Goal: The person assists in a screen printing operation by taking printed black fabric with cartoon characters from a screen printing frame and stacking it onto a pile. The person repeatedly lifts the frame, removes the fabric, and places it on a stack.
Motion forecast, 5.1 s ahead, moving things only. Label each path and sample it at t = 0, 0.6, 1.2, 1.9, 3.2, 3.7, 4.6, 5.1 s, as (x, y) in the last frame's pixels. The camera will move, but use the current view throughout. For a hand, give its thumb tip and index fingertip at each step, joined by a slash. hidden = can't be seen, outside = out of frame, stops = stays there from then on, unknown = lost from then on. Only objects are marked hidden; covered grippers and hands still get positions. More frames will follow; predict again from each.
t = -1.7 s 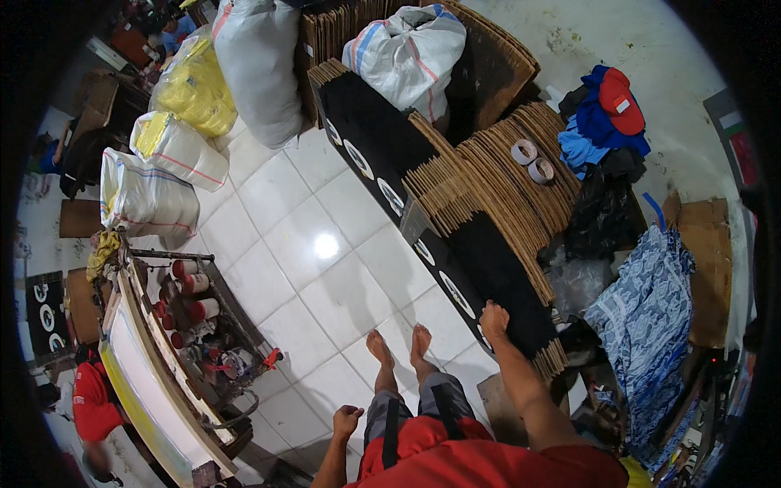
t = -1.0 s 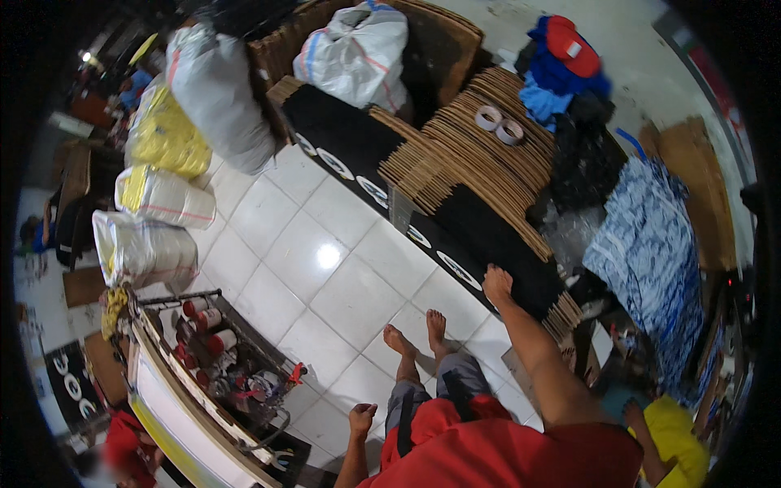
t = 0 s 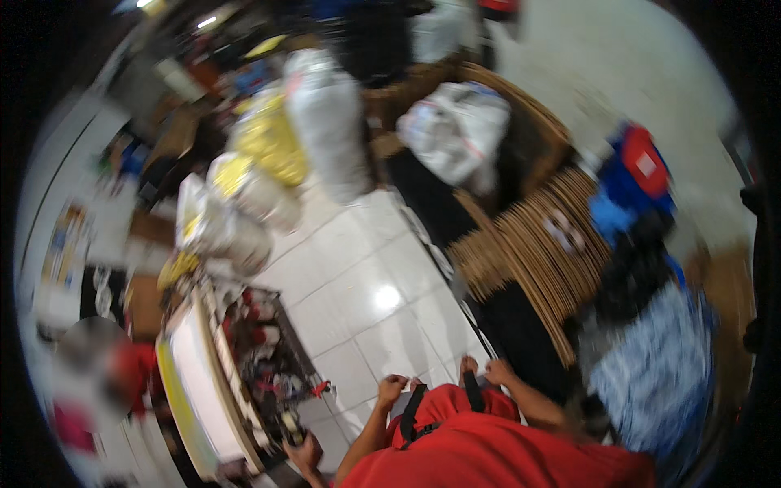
left hand: (406, 380)/(404, 383) (438, 394)/(433, 394) (431, 388)/(425, 392) (415, 373)/(416, 382) (412, 366)/(413, 372) (414, 373)/(414, 377) (415, 366)/(415, 378) (407, 369)/(405, 375)
right hand: (486, 371)/(488, 368) (486, 334)/(487, 329) (505, 348)/(507, 345) (486, 335)/(488, 332) (465, 311)/(466, 312) (476, 310)/(475, 311) (463, 300)/(465, 302) (474, 312)/(475, 312)

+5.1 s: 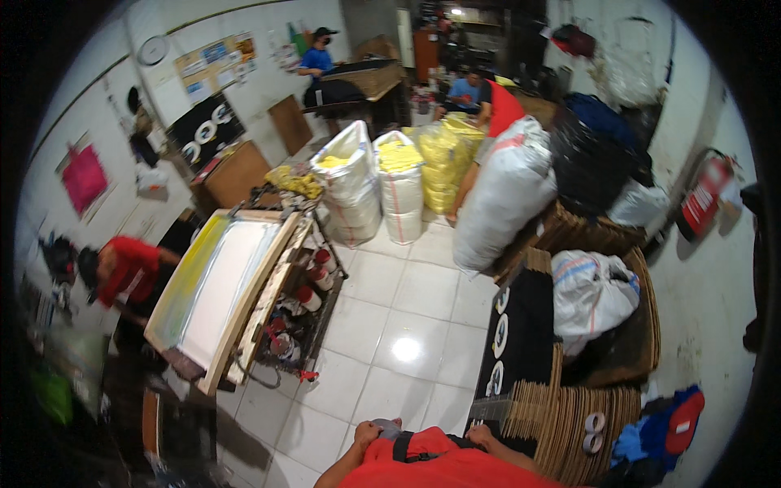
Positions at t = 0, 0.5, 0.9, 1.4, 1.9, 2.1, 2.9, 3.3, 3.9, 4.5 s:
left hand: (383, 429)/(377, 430) (368, 417)/(365, 417) (360, 409)/(357, 409) (372, 391)/(369, 391) (371, 417)/(366, 417) (378, 420)/(375, 424) (388, 418)/(384, 418) (417, 409)/(414, 409) (452, 376)/(444, 374) (482, 374)/(475, 372)
right hand: (467, 435)/(467, 435) (443, 439)/(444, 439) (431, 441)/(439, 436) (436, 441)/(443, 437) (449, 440)/(453, 440) (463, 435)/(464, 435) (471, 441)/(475, 441) (479, 450)/(479, 452) (497, 426)/(496, 429) (480, 444)/(479, 446)

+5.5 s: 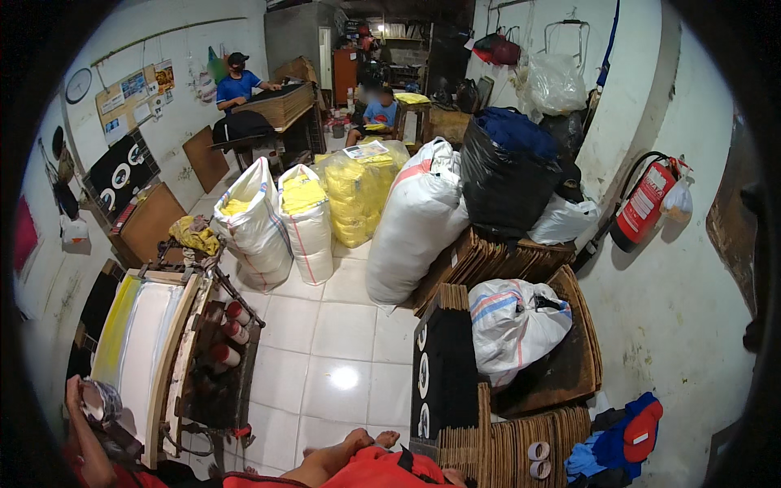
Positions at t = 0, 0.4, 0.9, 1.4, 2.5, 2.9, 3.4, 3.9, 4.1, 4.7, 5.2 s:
left hand: (370, 442)/(364, 442) (370, 452)/(363, 451) (346, 454)/(345, 456) (354, 452)/(356, 404) outside/(269, 450) unknown
right hand: (442, 471)/(439, 472) (436, 475)/(435, 476) outside (426, 486)/(428, 486) (409, 477)/(412, 478) (415, 481)/(418, 482) (412, 482)/(415, 481) (414, 478)/(417, 478) (412, 482)/(414, 482) (412, 476)/(414, 476) (404, 473)/(408, 474)

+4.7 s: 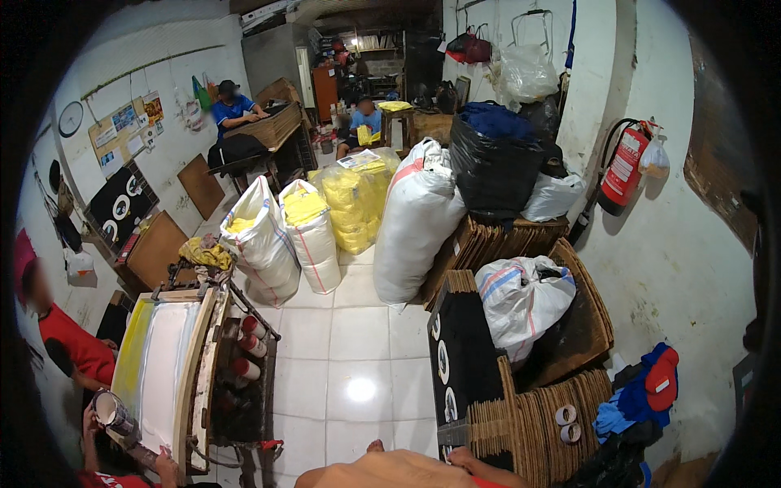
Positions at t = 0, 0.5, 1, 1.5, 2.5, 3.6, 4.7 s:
left hand: outside (480, 442)/(499, 415) (382, 437)/(370, 437) (371, 447)/(367, 451) (379, 456)/(374, 457) stops
right hand: (447, 458)/(449, 459) (439, 456)/(442, 456) (436, 449)/(436, 452) (445, 454)/(447, 456) (465, 469)/(466, 471) (465, 469)/(464, 470) (462, 464)/(462, 464)

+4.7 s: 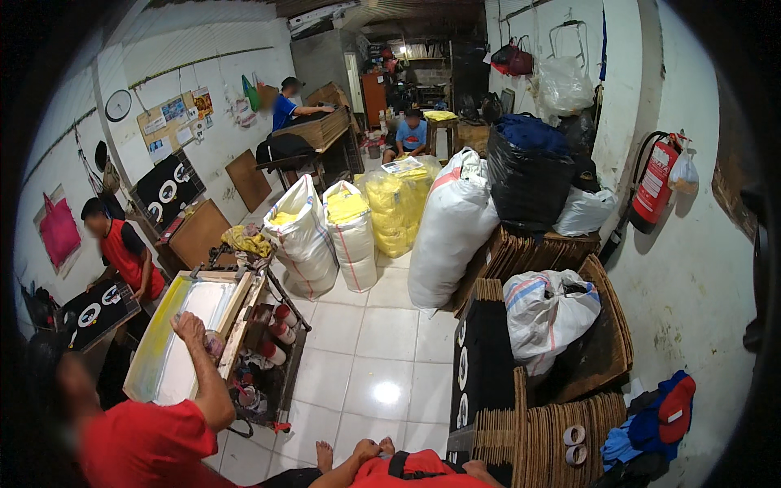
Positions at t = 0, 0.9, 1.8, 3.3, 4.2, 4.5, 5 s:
left hand: (381, 448)/(376, 450) (378, 446)/(372, 443) (380, 454)/(376, 455) (348, 455)/(345, 458) (341, 451)/(337, 454) (350, 469)/(348, 472) (354, 475)/(351, 476)
right hand: (462, 470)/(462, 470) (458, 472)/(459, 473) (464, 479)/(461, 482) (431, 470)/(432, 470) (418, 474)/(418, 471) (431, 480)/(432, 478) (449, 482)/(446, 482)

